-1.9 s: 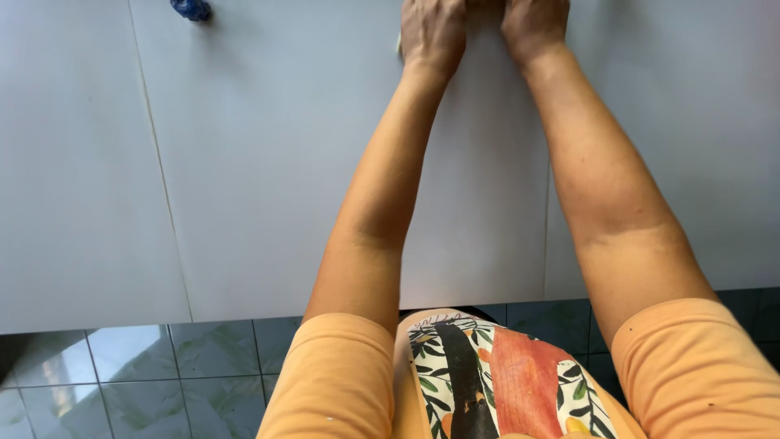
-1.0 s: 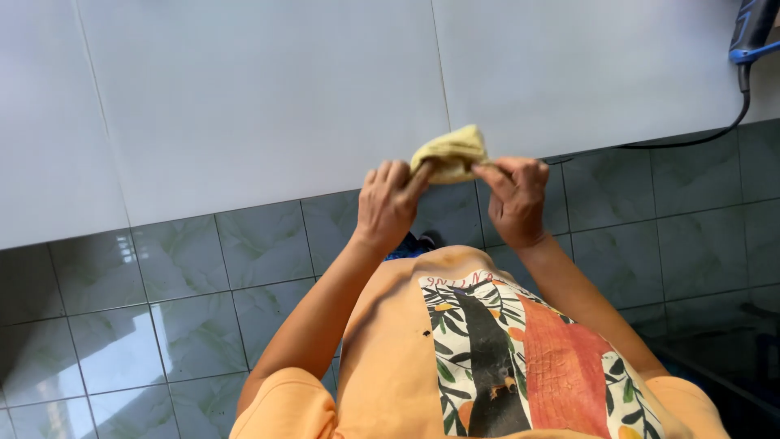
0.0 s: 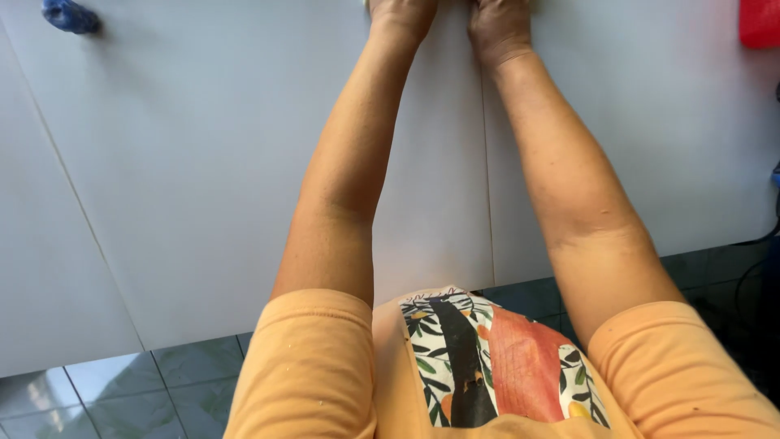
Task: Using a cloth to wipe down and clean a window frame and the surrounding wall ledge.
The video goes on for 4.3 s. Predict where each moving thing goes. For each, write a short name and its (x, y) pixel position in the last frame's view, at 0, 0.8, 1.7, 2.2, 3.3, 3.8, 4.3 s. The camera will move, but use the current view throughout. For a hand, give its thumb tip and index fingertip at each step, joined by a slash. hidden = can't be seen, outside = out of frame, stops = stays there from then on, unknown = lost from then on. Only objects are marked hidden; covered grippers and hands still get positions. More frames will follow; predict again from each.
yellow cloth: (442, 183) (401, 211) (444, 19) (441, 9) (387, 212) (412, 44) (429, 26)
right hand: (469, 4)/outside (412, 242)/(394, 223) (465, 37)/(451, 15) unknown

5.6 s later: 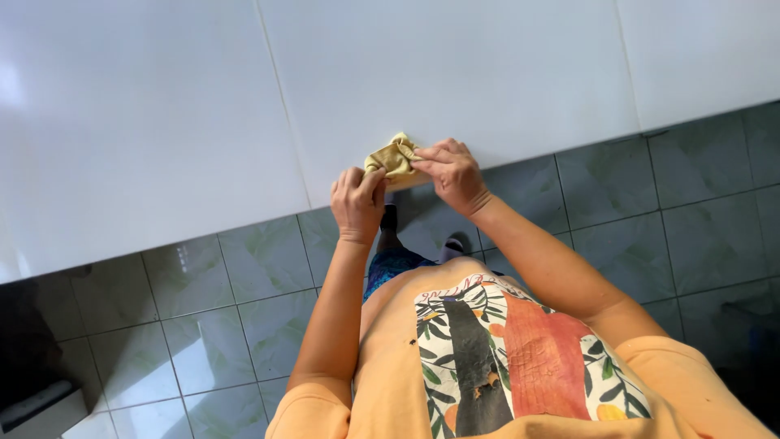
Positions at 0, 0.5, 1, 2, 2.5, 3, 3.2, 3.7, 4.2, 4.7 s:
yellow cloth: (397, 159) (418, 82) (436, 12) (393, 182) (407, 100) (411, 9) (412, 40) (404, 182) (370, 202) (382, 5)
left hand: (381, 173)/(378, 167) (404, 7)/(406, 11) (409, 23)/(413, 25) (374, 200)/(371, 190) (395, 114)/(398, 103) (396, 5)/(397, 6) (392, 44)/(396, 42) (376, 192)/(383, 178) (351, 211)/(355, 200) (368, 13)/(370, 13)

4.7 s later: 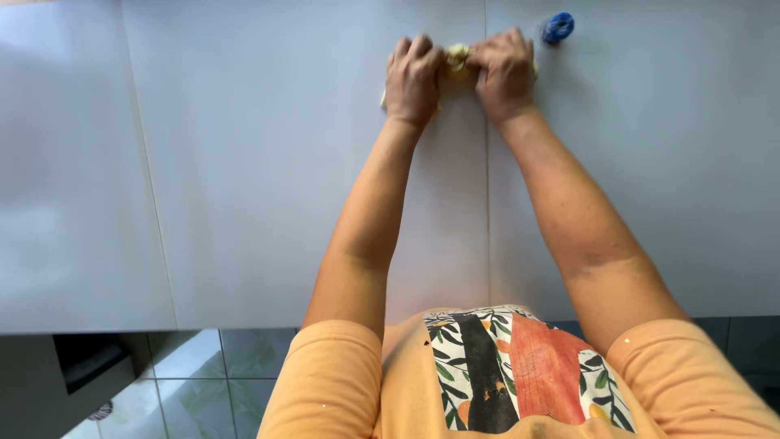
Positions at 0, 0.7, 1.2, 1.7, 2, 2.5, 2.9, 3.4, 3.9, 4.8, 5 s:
yellow cloth: (458, 57) (448, 123) (403, 285) (389, 259) (404, 162) (432, 91) (424, 136) (407, 246) (359, 264) (405, 11) (403, 25)
left hand: (442, 63)/(444, 63) (423, 129)/(423, 134) (382, 293)/(386, 291) (373, 269)/(375, 260) (385, 172)/(387, 173) (412, 95)/(415, 92) (406, 149)/(401, 146) (382, 254)/(383, 254) (338, 269)/(339, 266) (388, 19)/(392, 10) (386, 48)/(383, 37)
right hand: (487, 59)/(470, 62) (475, 125)/(461, 130) (436, 285)/(422, 287) (419, 263)/(404, 260) (431, 166)/(418, 165) (455, 82)/(443, 86) (446, 137)/(434, 134) (429, 254)/(416, 251) (388, 270)/(371, 271) (427, 5)/(409, 5) (424, 32)/(410, 30)

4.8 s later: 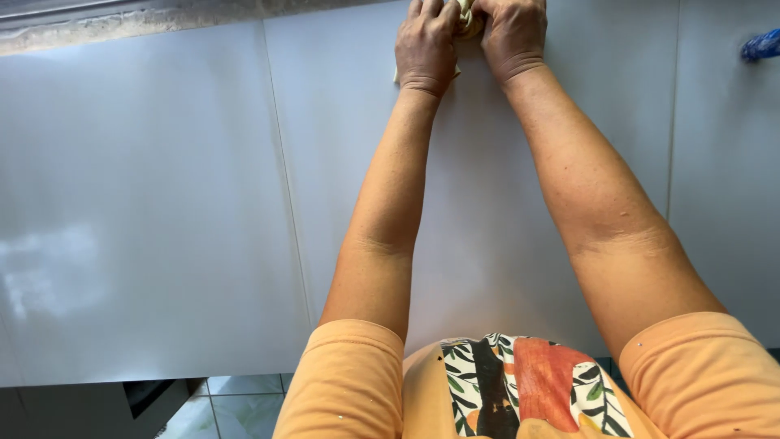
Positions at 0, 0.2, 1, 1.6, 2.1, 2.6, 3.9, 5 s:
yellow cloth: (467, 17) (465, 33) (444, 258) (428, 232) (484, 82) (500, 42) (427, 251) (467, 63)
left hand: (446, 25)/(452, 15) (445, 57)/(444, 45) (416, 270)/(418, 270) (406, 238)/(409, 236) (464, 88)/(466, 87) (478, 52)/(481, 50) (404, 256)/(407, 256) (448, 80)/(446, 80)
right hand: (492, 10)/(472, 10) (488, 40)/(472, 38) (464, 265)/(454, 262) (444, 236)/(433, 236) (507, 86)/(490, 86) unknown

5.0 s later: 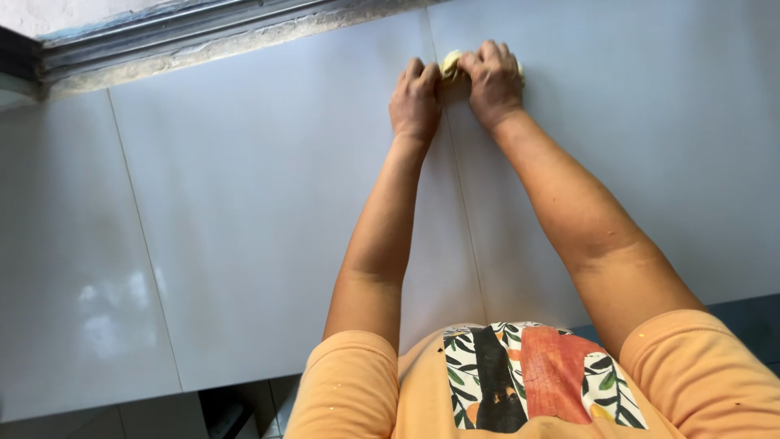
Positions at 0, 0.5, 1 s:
yellow cloth: (453, 66) (453, 196) (475, 240)
left hand: (438, 83)/(436, 83) (433, 212)/(434, 213) (455, 248)/(455, 246)
right hand: (472, 68)/(462, 66) (475, 201)/(462, 197) (507, 244)/(491, 242)

